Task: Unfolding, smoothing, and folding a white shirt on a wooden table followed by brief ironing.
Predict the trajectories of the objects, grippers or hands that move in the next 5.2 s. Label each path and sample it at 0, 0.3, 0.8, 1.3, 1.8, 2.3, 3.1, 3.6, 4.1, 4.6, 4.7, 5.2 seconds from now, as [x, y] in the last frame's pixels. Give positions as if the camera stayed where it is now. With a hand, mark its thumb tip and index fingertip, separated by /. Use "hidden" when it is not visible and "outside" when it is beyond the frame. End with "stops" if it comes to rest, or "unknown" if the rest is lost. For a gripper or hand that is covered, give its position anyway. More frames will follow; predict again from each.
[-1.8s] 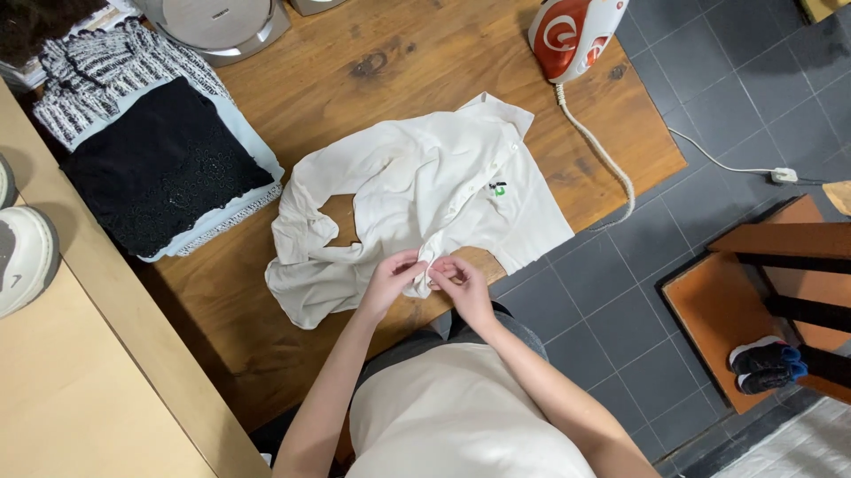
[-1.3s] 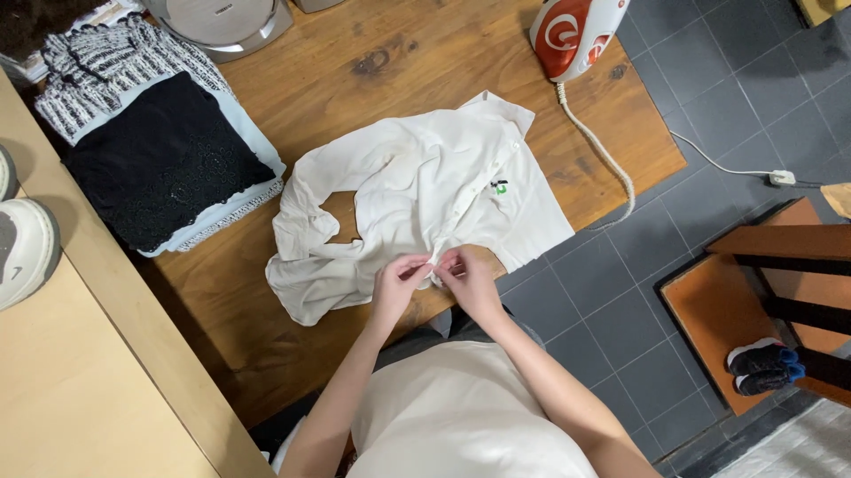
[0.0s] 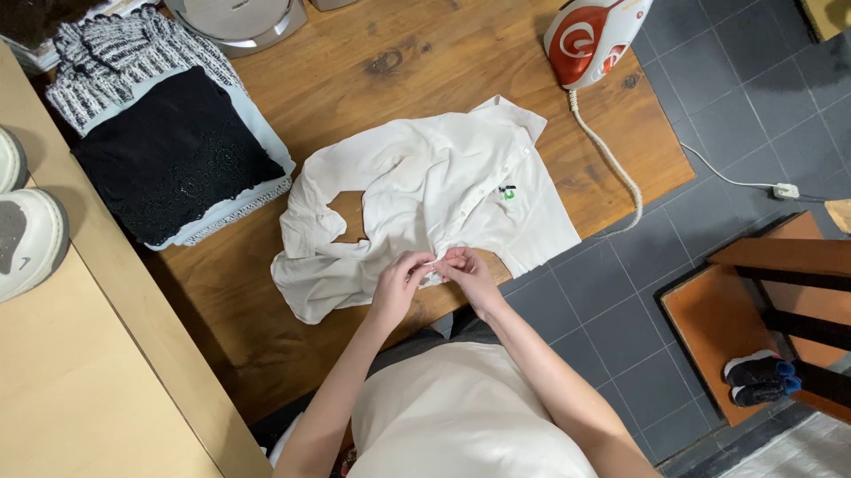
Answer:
white button-up shirt: [432, 202] [431, 200] [427, 197] [420, 196] [420, 190] [415, 186] [422, 205] [429, 219] stops
left hand: [431, 266]/[432, 258] [430, 264]/[431, 255] [430, 258]/[430, 250] [421, 253]/[430, 247] [421, 240]/[431, 233] [437, 221]/[437, 218] [433, 270]/[430, 255] [427, 311]/[425, 297] [415, 355]/[414, 314] [402, 329]/[397, 298] [402, 332]/[397, 300] [414, 330]/[412, 311]
right hand: [435, 265]/[444, 256] [434, 262]/[448, 230] [436, 255]/[434, 249] [433, 250]/[431, 246] [437, 231]/[435, 232] [435, 197]/[436, 182] [428, 291]/[438, 265] [474, 299]/[467, 299] [467, 340]/[475, 310] [428, 366]/[422, 346] [432, 362]/[434, 340] [461, 318]/[459, 306]

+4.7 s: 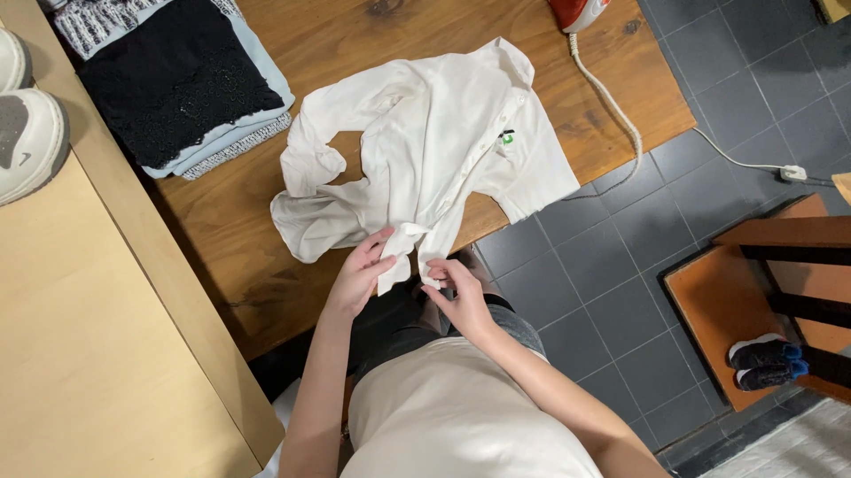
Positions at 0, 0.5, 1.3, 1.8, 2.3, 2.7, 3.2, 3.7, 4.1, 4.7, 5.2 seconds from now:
white button-up shirt: [428, 151] [428, 153] [419, 138] [426, 131] [420, 147] [431, 131] [420, 150] [464, 155] [494, 240] [502, 437] [573, 389]
left hand: [396, 257]/[392, 229] [409, 261]/[408, 246] [497, 66]/[484, 86] [470, 78]/[464, 81] [458, 123]/[453, 120] [481, 68]/[474, 88] [479, 97]/[469, 96] [482, 81]/[477, 93] [485, 180]/[495, 168] outside [475, 411]/[418, 377]
right hand: [425, 289]/[428, 266] [455, 247]/[453, 236] [524, 105]/[510, 89] [515, 72]/[505, 53] [513, 105]/[503, 95] [543, 100]/[535, 94] [520, 100]/[520, 100] [555, 96]/[542, 100] [555, 210]/[534, 182] [534, 360]/[512, 345] [677, 330]/[680, 298]

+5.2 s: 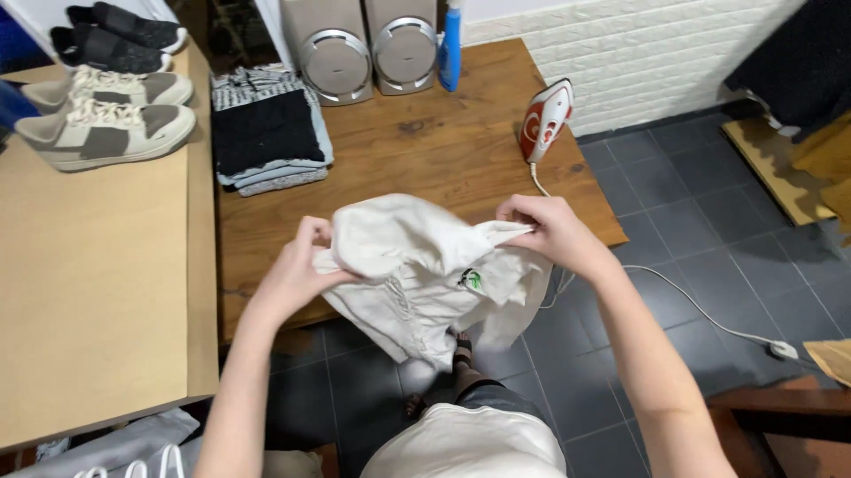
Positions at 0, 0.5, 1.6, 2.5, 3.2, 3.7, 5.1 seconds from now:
white button-up shirt: [428, 276] [437, 264] [415, 272] [412, 285] [426, 246] [406, 160] [416, 181]
left hand: [361, 281]/[331, 238] [359, 266]/[354, 258] [323, 242]/[318, 237] [311, 253]/[315, 255] [321, 233]/[314, 230] [315, 105]/[306, 105] [429, 238]/[412, 215]
right hand: [495, 242]/[497, 220] [535, 207]/[537, 203] [528, 222]/[537, 219] [530, 248]/[526, 247] [542, 206]/[535, 198] [500, 80]/[488, 70] [455, 234]/[461, 209]

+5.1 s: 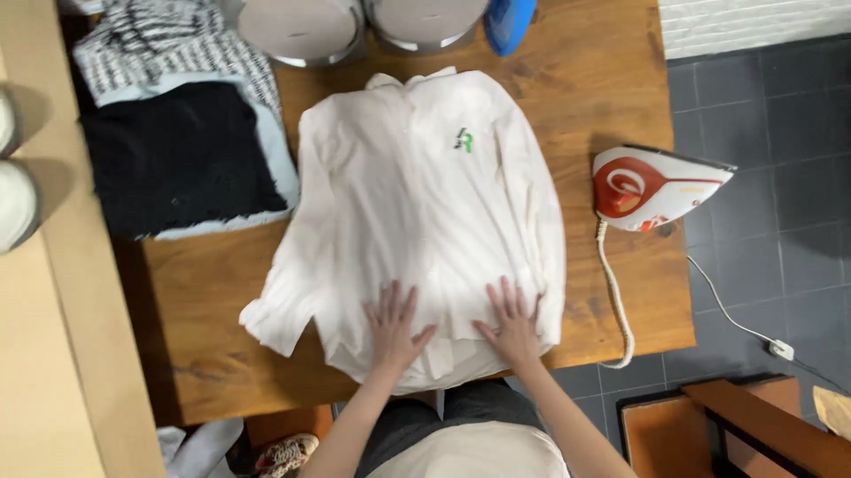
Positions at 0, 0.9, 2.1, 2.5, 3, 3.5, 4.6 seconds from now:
white button-up shirt: [425, 226] [437, 251] [430, 269] [434, 272] [435, 289] [435, 286] [436, 301]
left hand: [436, 326]/[416, 287] [248, 320]/[239, 319] [409, 380]/[408, 379] [386, 192]/[374, 157] [413, 238]/[413, 227] [415, 191]/[409, 186] [438, 240]/[420, 221]
right hand: [472, 322]/[485, 285] [635, 288]/[649, 277] [497, 355]/[501, 353] [480, 190]/[486, 160] [481, 246]/[491, 239] [485, 206]/[495, 188] [481, 220]/[480, 211]

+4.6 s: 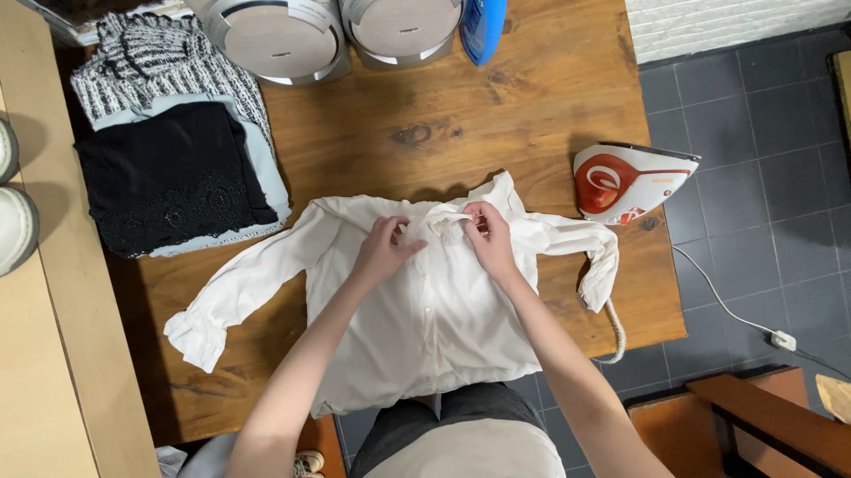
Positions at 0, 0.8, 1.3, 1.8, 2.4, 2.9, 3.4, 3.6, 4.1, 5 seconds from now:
white button-up shirt: [425, 303] [430, 301] [428, 308] [436, 367] [578, 451] [637, 320] [657, 400] [491, 331] [436, 272] [421, 249]
left hand: [425, 243]/[408, 226] [366, 238]/[382, 216] [355, 208]/[352, 207] [337, 185]/[364, 181] [438, 150]/[430, 162] outside outside [340, 111]/[335, 115] [329, 179]/[316, 185] [365, 289]/[341, 261]
right hand: [466, 222]/[464, 213] [495, 227]/[477, 203] [518, 219]/[514, 213] [622, 364]/[663, 347] outside outside outside outside/[472, 472] [334, 417]/[335, 399] [576, 264]/[630, 258]

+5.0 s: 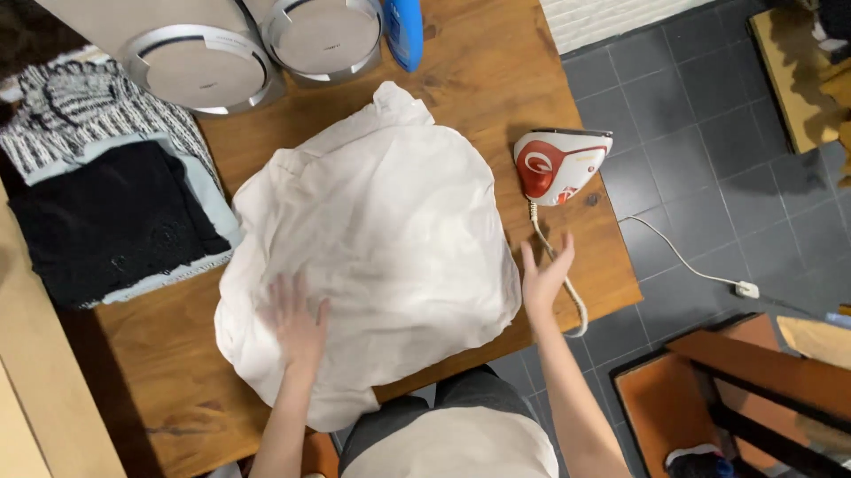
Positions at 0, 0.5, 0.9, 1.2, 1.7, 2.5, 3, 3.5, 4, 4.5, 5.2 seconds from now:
white button-up shirt: [375, 252] [373, 251] [372, 253] [373, 255] [376, 262] [357, 235] [360, 238] [366, 228] [369, 218] [374, 240] [387, 266]
left hand: [327, 298]/[299, 275] [368, 304]/[345, 294] [325, 413]/[318, 418] [330, 435]/[336, 428] [358, 444]/[351, 431] [291, 362]/[267, 364] [355, 366]/[351, 364] [303, 305]/[311, 297] [288, 341]/[301, 356] [336, 345]/[304, 329] [289, 215]/[267, 206]
right hand: [521, 244]/[569, 231] [546, 225]/[582, 208] [499, 335]/[482, 317] [518, 325]/[503, 322] [507, 330]/[499, 328] [426, 296]/[423, 290] [381, 417]/[376, 395] [490, 288]/[481, 259] [497, 250]/[509, 227] [472, 291]/[466, 260] [440, 184]/[446, 165]

